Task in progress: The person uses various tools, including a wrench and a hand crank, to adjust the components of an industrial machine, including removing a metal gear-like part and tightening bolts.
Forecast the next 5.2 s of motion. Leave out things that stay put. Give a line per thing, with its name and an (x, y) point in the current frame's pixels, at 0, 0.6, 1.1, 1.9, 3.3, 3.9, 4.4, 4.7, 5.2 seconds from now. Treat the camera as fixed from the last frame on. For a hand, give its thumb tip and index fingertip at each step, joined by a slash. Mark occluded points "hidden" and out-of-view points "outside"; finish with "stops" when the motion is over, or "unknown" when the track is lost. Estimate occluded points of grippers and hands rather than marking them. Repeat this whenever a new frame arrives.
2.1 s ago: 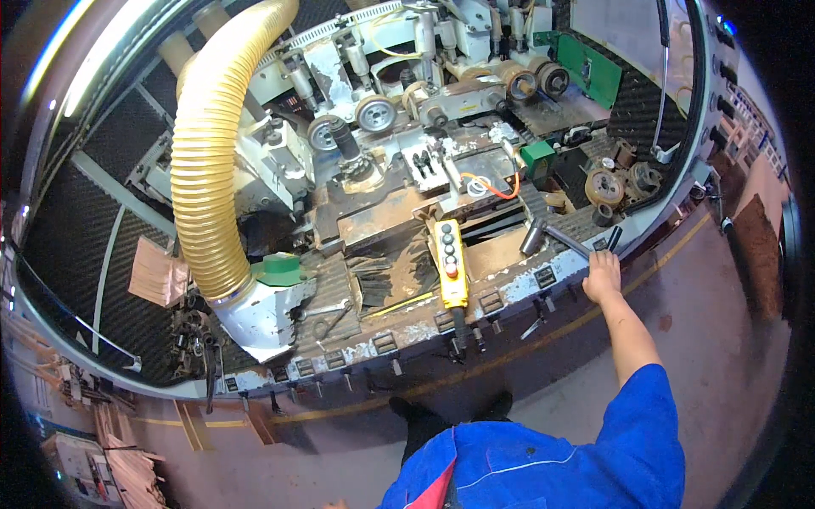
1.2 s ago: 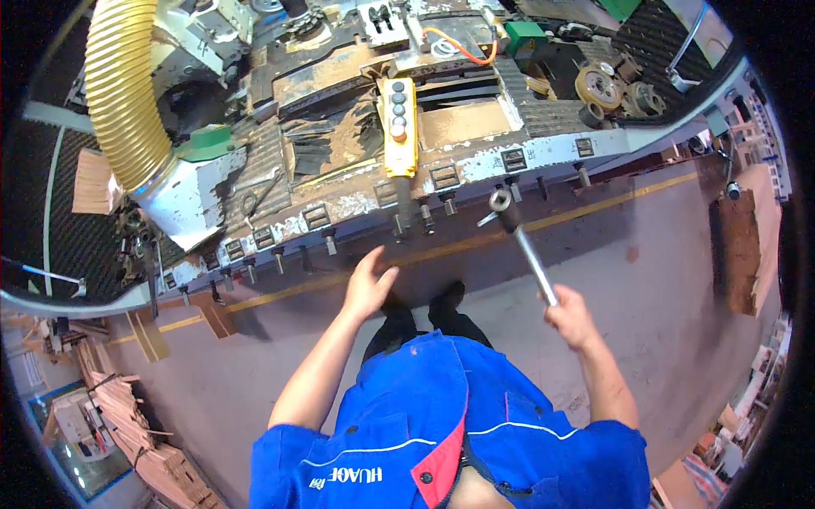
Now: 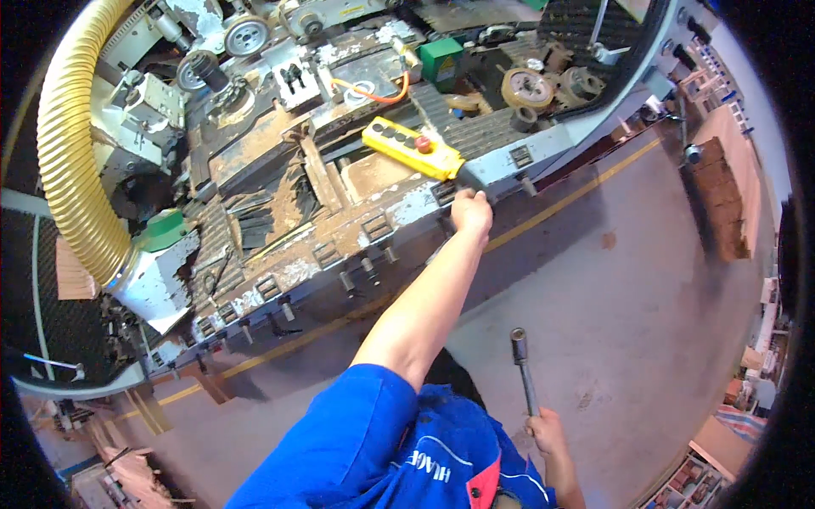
metal hand crank with black grip: (527, 382) (504, 370) (477, 391) (460, 380) (419, 353) (429, 306) stops
small chrome locking lever: (348, 284) (351, 296) (366, 293) (393, 331) (352, 301) (345, 304) stops
left hand: (485, 193)/(476, 193) (363, 292)/(360, 295) (350, 283)/(361, 279) (330, 413)/(331, 414) (339, 306)/(344, 305) (382, 310)/(386, 315) (377, 304)/(379, 306) (376, 307)/(379, 309) (312, 292)/(298, 268)
right hand: (530, 422)/(526, 419) (520, 402)/(518, 402) (496, 423)/(490, 420) (463, 403)/(471, 405) (439, 376)/(441, 372) (468, 289)/(465, 285) (463, 278)/(461, 274) (468, 292)/(467, 275) (442, 302)/(454, 283)

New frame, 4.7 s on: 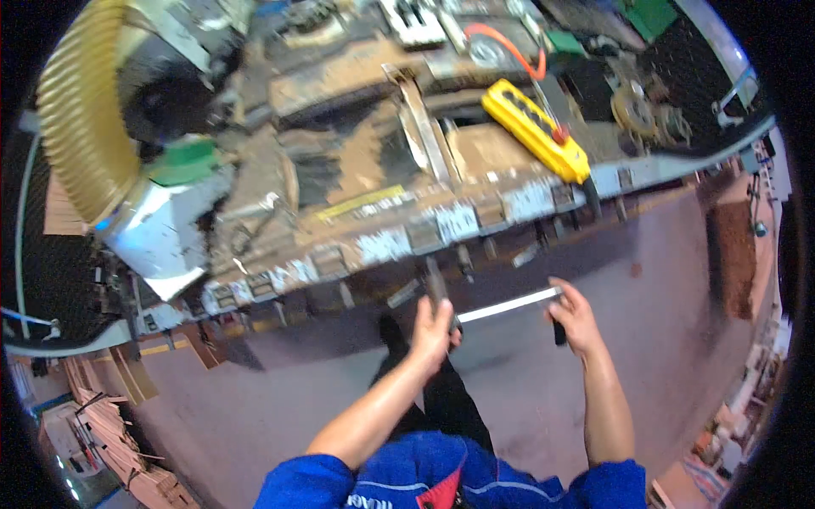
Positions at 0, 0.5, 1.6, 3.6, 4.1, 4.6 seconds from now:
metal hand crank with black grip: (504, 307) (478, 298) (463, 303) (428, 341) (402, 338) (398, 330)
left hand: (447, 302)/(445, 303) (383, 274)/(373, 240) (355, 242)/(340, 200) (336, 243)/(318, 208) stops
right hand: (550, 304)/(549, 285) (493, 302)/(509, 285) (460, 309)/(463, 305) (423, 399)/(427, 405) (384, 393)/(391, 407) (360, 384)/(365, 391)

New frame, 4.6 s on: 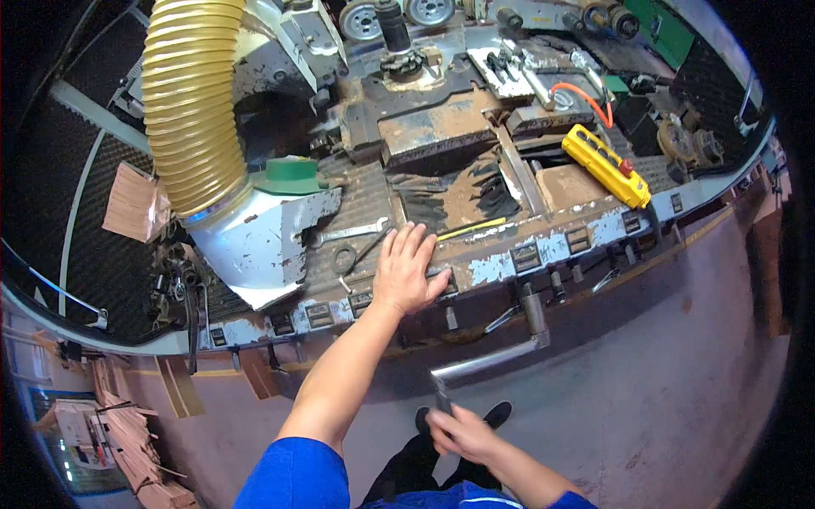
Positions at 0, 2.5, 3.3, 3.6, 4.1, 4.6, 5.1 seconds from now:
metal hand crank with black grip: (489, 359) (601, 344) (494, 363) (574, 326) (593, 338) (590, 336) (589, 344)
left hand: (441, 271)/(427, 237) (474, 264)/(469, 230) (435, 273)/(424, 241) (456, 271)/(443, 232) (450, 271)/(437, 236) (438, 276)/(428, 238) (408, 90)/(363, 64)
right hand: (449, 412)/(452, 421) (593, 355)/(593, 352) (468, 419)/(466, 434) (600, 342)/(603, 338) (628, 379)/(622, 379) (622, 381)/(629, 355) (609, 385)/(606, 374)

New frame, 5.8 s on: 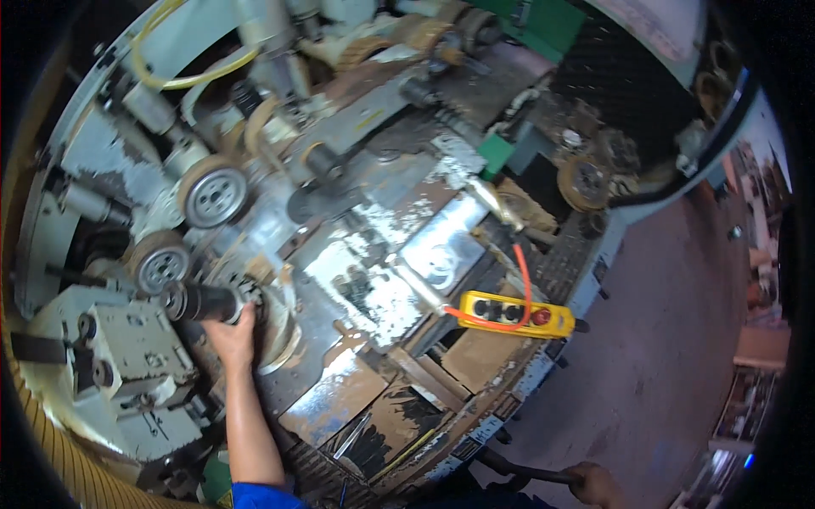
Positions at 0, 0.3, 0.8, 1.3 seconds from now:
left hand: (251, 299)/(220, 290) (252, 288)/(222, 277) (366, 363)/(352, 348) (693, 411)/(699, 392)
right hand: (572, 487)/(566, 476) (566, 487)/(563, 471) (599, 490)/(607, 470) (713, 419)/(702, 403)

